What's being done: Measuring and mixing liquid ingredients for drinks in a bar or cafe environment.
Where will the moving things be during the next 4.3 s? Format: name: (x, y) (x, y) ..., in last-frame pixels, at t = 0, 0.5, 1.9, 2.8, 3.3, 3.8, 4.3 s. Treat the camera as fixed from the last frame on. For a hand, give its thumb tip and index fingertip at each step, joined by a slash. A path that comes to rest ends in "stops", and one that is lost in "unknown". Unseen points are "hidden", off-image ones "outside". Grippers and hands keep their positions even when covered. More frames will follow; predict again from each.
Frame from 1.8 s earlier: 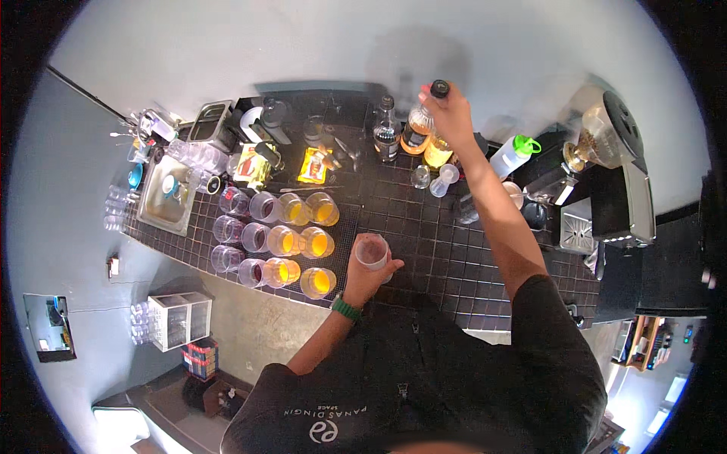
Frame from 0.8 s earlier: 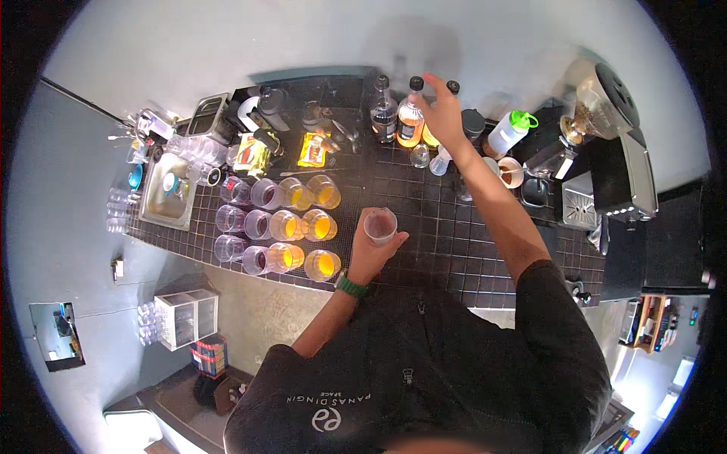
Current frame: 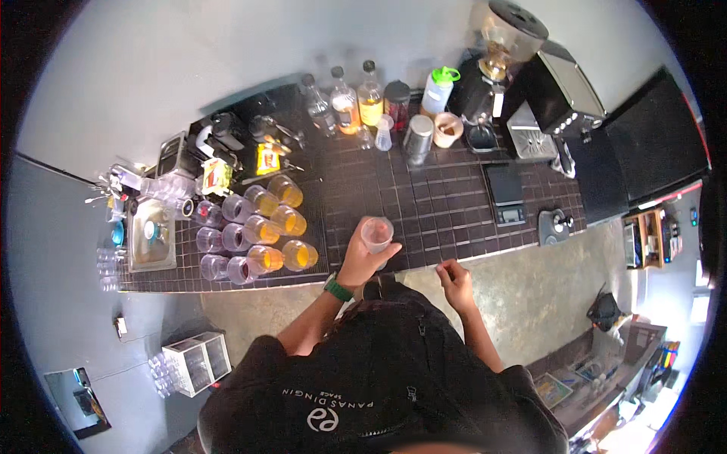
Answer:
clear plastic measuring cup: (376, 235) (495, 264) (664, 244) (679, 203) (678, 195) stops
glass fridge door with red header: hidden hidden (669, 183) (669, 183) (671, 166) (670, 167) (676, 201)
left hand: (396, 245)/(383, 227) (504, 283)/(503, 260) (663, 251)/(667, 243) (680, 209)/(681, 200) (678, 197)/(679, 191) stops
right hand: (437, 267)/(440, 271) (509, 295)/(507, 296) (560, 344)/(558, 344) (679, 191)/(679, 188) (672, 185)/(672, 183) (675, 205)/(674, 206) (670, 239)/(671, 234)

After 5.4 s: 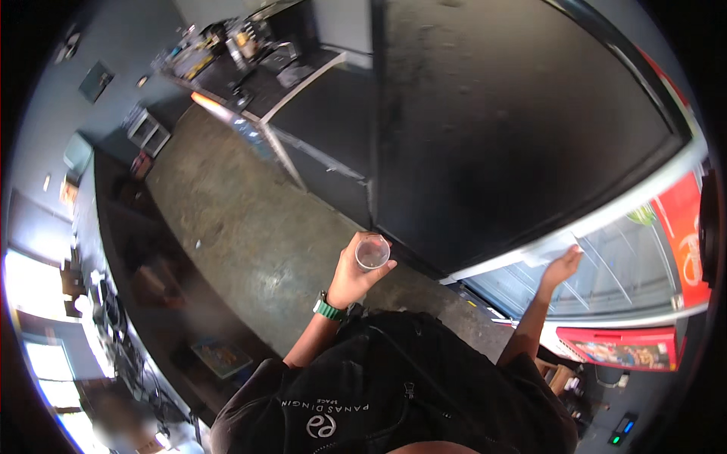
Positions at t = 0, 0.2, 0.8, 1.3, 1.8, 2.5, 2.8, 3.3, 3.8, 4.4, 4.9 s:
clear plastic measuring cup: (371, 253) (312, 241) (251, 175) (184, 142) (160, 107) (164, 79) (170, 69) (170, 59) (176, 58) stops
glass fridge door with red header: (591, 267) (589, 275) (591, 307) hidden hidden hidden hidden hidden hidden hidden hidden
left hand: (392, 265)/(380, 245) (335, 250)/(323, 234) (266, 179)/(260, 172) (196, 139)/(190, 140) (168, 107)/(165, 105) (170, 80)/(170, 78) (172, 73)/(175, 67) (172, 63)/(175, 58) (179, 61)/(181, 57) stops
right hand: (575, 247)/(571, 245) (582, 246)/(583, 248) (586, 241)/(592, 251) (282, 174)/(286, 173) (219, 128)/(223, 126) (201, 68)/(204, 67) (214, 76)/(217, 74) (236, 30)/(240, 24) (243, 28)/(256, 24) (244, 21)/(251, 20) (242, 7)/(246, 5)

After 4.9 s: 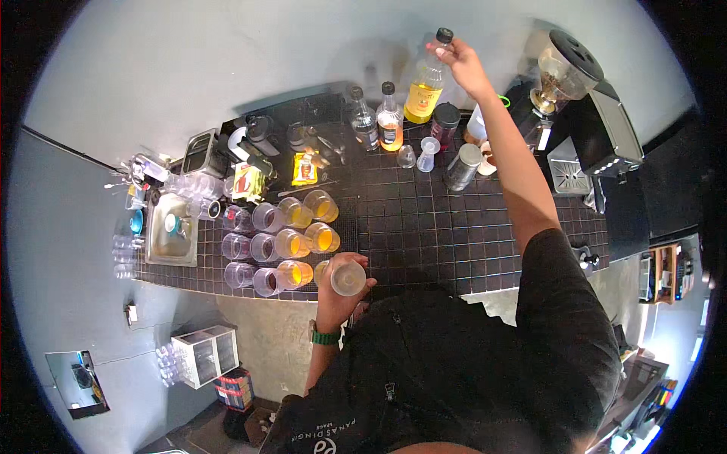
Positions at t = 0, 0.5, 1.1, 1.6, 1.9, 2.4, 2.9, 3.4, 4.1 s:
clear plastic measuring cup: (348, 278) (344, 276) (348, 265) (362, 259) (378, 254) (392, 234) (387, 245) stops
glass bottle of yellow syrup: (426, 87) (420, 121) stops
squeeze bottle with green lid: (479, 123) (479, 123) (484, 120) (498, 93) (525, 129) (458, 250) (445, 250) (422, 268) (445, 250)
left hand: (375, 281)/(360, 264) (371, 278)/(357, 261) (375, 272)/(361, 251) (387, 265)/(373, 243) (401, 264)/(386, 238) (404, 242)/(391, 224) (396, 249)/(371, 216) (420, 274)/(407, 262) (394, 254)/(372, 211)
right hand: (435, 49)/(433, 40) (417, 97)/(422, 91) (478, 124)/(499, 113) (492, 91)/(518, 75) (539, 129)/(546, 89) (446, 263)/(473, 229) (431, 267)/(453, 231) (409, 286)/(418, 246) (429, 266)/(453, 237)

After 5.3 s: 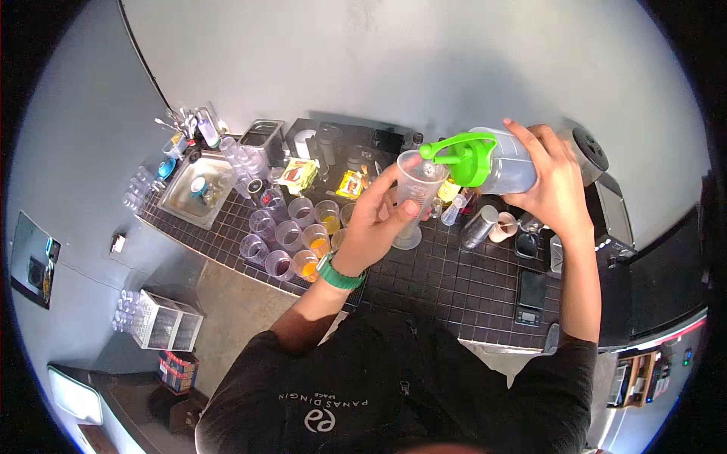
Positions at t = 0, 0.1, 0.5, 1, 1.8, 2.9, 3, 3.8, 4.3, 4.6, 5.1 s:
clear plastic measuring cup: (415, 195) (412, 194) (410, 200) (405, 205) (403, 203) (399, 203) (399, 204) (393, 206) (393, 208) (395, 204) (394, 169)
squeeze bottle with green lid: (500, 161) (500, 159) (501, 151) (506, 146) (505, 145) (503, 137) (503, 137) (500, 134) (500, 136) (503, 132) (510, 90)
left hand: (419, 204)/(416, 158) (409, 202)/(412, 159) (394, 198)/(408, 159) (390, 200)/(408, 165) (387, 197)/(407, 162) (382, 199)/(400, 162) (383, 200)/(402, 162) (379, 202)/(401, 165) (377, 203)/(398, 165) (377, 198)/(397, 159) (375, 154)/(399, 113)
right hand: (517, 187)/(509, 122) (520, 185)/(508, 119) (522, 174)/(504, 105) (525, 165)/(498, 99) (529, 160)/(499, 97) (535, 146)/(495, 91) (542, 154)/(494, 92) (542, 147)/(489, 88) (544, 149)/(490, 89) (539, 140)/(496, 86) (558, 112)/(496, 34)

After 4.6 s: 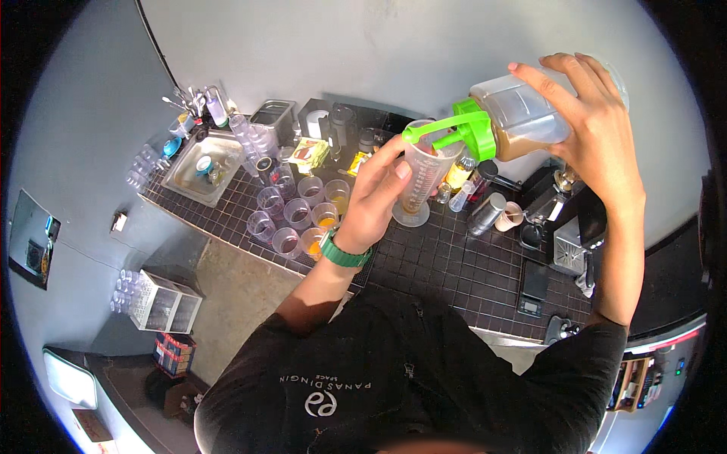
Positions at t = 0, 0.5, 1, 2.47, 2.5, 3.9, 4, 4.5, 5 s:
clear plastic measuring cup: (424, 169) (427, 133) (425, 135) (418, 139) (417, 139) (339, 131) (326, 135) (231, 208) (237, 228)
squeeze bottle with green lid: (524, 112) (532, 74) (526, 73) (521, 77) (520, 76) (436, 72) (421, 95) (446, 261) (451, 277)
left hand: (406, 164)/(422, 131) (407, 120)/(427, 87) (406, 120)/(425, 89) (399, 127)/(417, 95) (398, 126)/(416, 95) (319, 118)/(349, 90) (306, 127)/(342, 97) (217, 210)/(234, 188) (235, 230)/(238, 219)
right hand: (555, 124)/(521, 69) (573, 100)/(523, 23) (563, 94)/(515, 24) (563, 102)/(510, 29) (562, 102)/(509, 29) (477, 92)/(425, 23) (440, 130)/(422, 57) (429, 260)/(458, 248) (437, 269)/(469, 267)

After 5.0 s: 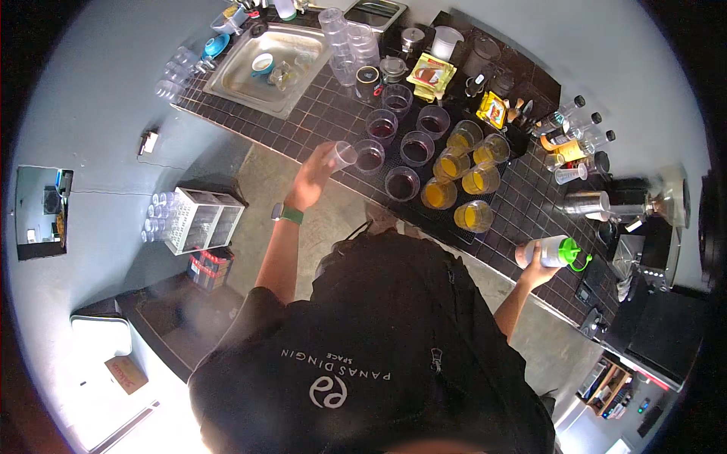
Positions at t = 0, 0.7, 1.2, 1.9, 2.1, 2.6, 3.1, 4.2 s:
clear plastic measuring cup: (336, 159) (346, 152) (347, 145) (343, 156) (342, 158) (465, 41) (525, 62) (535, 72)
squeeze bottle with green lid: (545, 253) (541, 255) (540, 257) (564, 251) (582, 227) (620, 80) (638, 84) (661, 88)
left hand: (335, 161)/(336, 146) (354, 156)/(359, 140) (362, 158)/(367, 144) (352, 157)/(354, 138) (347, 162)/(348, 143) (448, 13)/outside (515, 31)/(529, 8) (536, 46)/(543, 19)
right hand: (538, 243)/(561, 249) (532, 246)/(555, 252) (531, 247)/(553, 253) (554, 242)/(575, 245) (569, 226)/(592, 222) (608, 121)/(643, 61) unknown

